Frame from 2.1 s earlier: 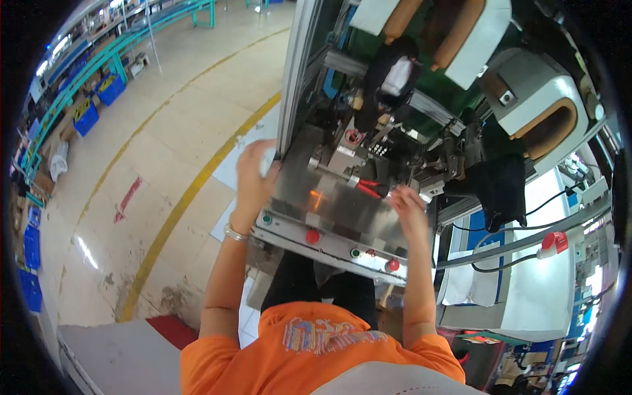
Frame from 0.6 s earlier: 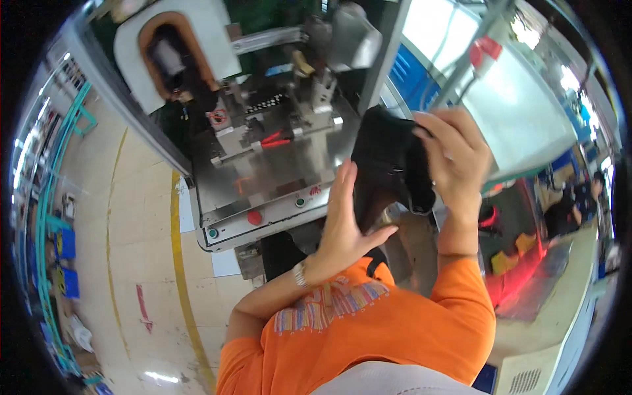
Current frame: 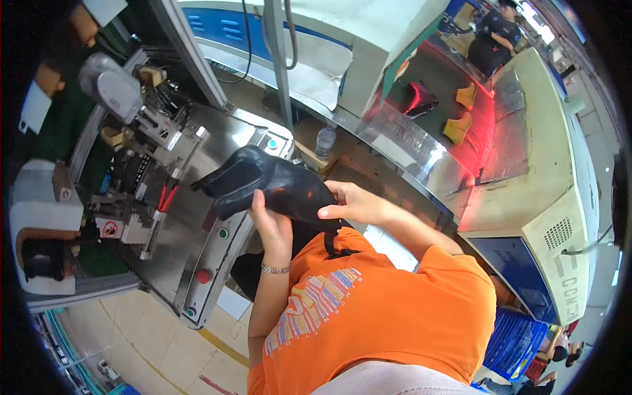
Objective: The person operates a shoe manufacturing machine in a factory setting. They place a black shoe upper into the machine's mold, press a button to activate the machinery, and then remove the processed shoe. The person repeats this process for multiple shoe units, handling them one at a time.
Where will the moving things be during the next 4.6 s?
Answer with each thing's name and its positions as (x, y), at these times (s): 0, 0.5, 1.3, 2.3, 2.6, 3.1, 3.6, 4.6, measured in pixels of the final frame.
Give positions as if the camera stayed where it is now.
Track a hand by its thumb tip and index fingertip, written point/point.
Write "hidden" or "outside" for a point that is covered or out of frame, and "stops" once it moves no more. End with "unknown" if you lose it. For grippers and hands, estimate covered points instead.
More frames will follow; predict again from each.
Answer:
black shoe upper: (272, 186) (443, 103) (431, 67) stops
left hand: (251, 192)/(262, 176) (280, 216)/(281, 207) (234, 216)/(220, 207) (233, 218)/(221, 209) (232, 217)/(219, 210) (232, 220)/(220, 210) (230, 217)/(219, 211) (227, 219)/(216, 212)
right hand: (317, 213)/(305, 197) (435, 90)/(441, 94) (278, 126)/(281, 126) (279, 133)/(281, 127) (279, 133)/(282, 128) (279, 133)/(281, 127) (278, 133)/(281, 127) (450, 170)/(458, 165)

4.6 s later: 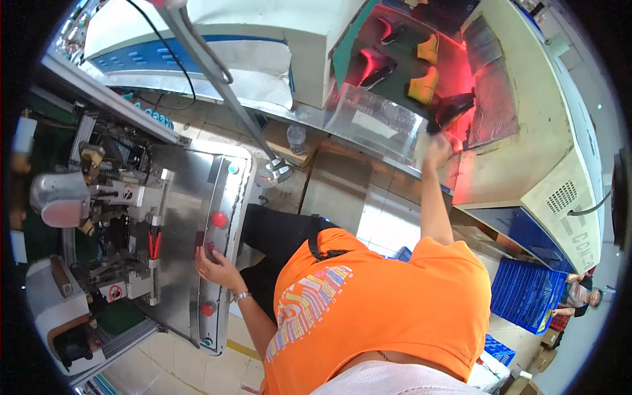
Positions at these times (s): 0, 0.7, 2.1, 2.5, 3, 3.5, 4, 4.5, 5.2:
black shoe upper: (74, 344) (74, 344) (74, 344) (74, 344) (74, 344) (86, 333) (164, 332) (247, 196) (450, 73)
black shoe upper: (452, 109) (458, 108) (178, 286) (186, 293) stops
left hand: (212, 251)/(201, 248) (204, 249)/(195, 242) (176, 284)/(171, 276) (191, 300)/(188, 300) (121, 375)/(113, 380) unknown
right hand: (432, 140)/(440, 133) (446, 123)/(446, 121) (256, 268)/(252, 273) (222, 245)/(220, 248) (233, 217)/(230, 220) (248, 209)/(245, 210) (207, 283)/(184, 270) (275, 207)/(270, 187) (479, 65)/(480, 66)

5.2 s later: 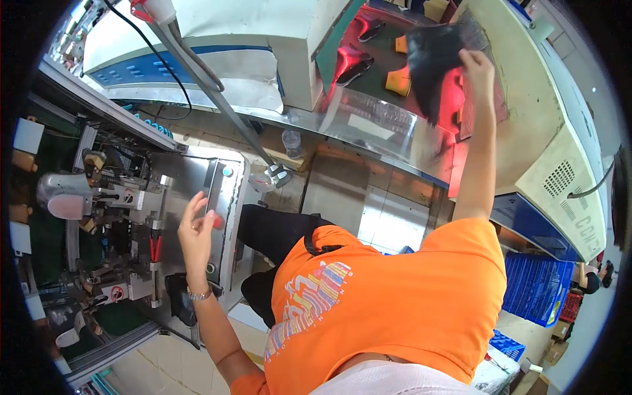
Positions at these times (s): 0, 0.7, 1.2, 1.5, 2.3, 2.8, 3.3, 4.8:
black shoe upper: (433, 64) (434, 90) (434, 90) (434, 90) hidden hidden hidden hidden
black shoe upper: (181, 296) (181, 296) (191, 295) (191, 292) (86, 328) (78, 309) (66, 295) (73, 302)
left hand: (211, 213)/(202, 193) (177, 310)/(167, 311) (197, 311)/(196, 327) (198, 313)/(198, 323) (86, 345)/(86, 341) (75, 327)/(77, 324) (69, 318)/(67, 313) (111, 337)/(86, 334)
right hand: (460, 53)/(462, 54) (380, 126)/(382, 120) (234, 174)/(229, 171) (174, 275)/(181, 274) (67, 306)/(68, 308) (57, 288)/(57, 288) (52, 276)/(48, 276) (101, 277)/(107, 278)

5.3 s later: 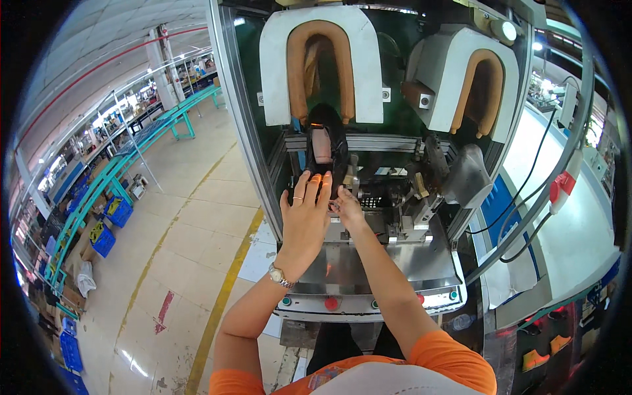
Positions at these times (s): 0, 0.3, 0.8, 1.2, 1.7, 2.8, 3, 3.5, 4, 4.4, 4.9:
left hand: (322, 211)/(328, 176) (326, 212)/(331, 177) (328, 205)/(331, 172) (331, 210)/(334, 173) (330, 208)/(330, 175) (306, 153)/(296, 146) (310, 139)/(300, 140) (309, 142)/(302, 147) stops
right hand: (340, 185)/(339, 192) (339, 187)/(337, 193) (337, 186)/(335, 192) (338, 185)/(336, 191) (337, 189)/(334, 194) (335, 187)/(334, 192) (336, 187)/(335, 191) (339, 190)/(338, 191) (291, 315)/(286, 304) (294, 320)/(283, 302) (295, 320)/(283, 302)

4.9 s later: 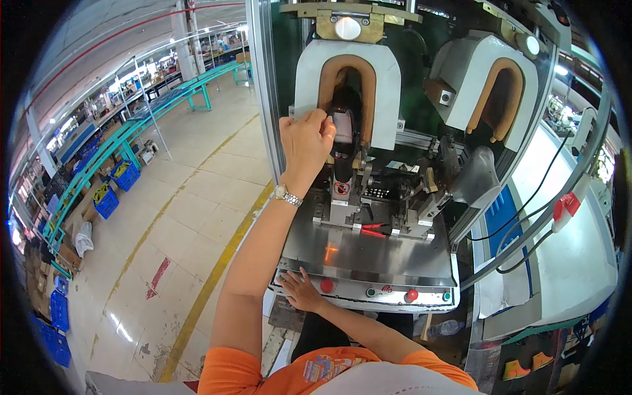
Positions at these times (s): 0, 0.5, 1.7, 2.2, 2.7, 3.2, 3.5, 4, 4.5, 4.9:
left hand: (330, 120)/(324, 127) (329, 121)/(323, 128) (347, 283)/(347, 278) stops
right hand: (288, 298)/(279, 279) (289, 297)/(280, 280) (402, 291)/(409, 284) stops

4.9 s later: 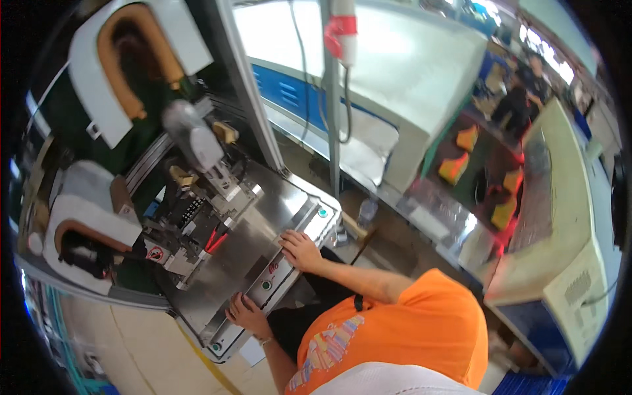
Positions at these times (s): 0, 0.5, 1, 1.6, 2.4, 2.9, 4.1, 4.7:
left hand: (244, 298)/(239, 295) (241, 296)/(237, 294) (242, 296)/(238, 294) (245, 298)/(240, 295) (246, 298)/(241, 296) (248, 298)/(242, 294) (92, 292)/(86, 288) (49, 254)/(45, 249)

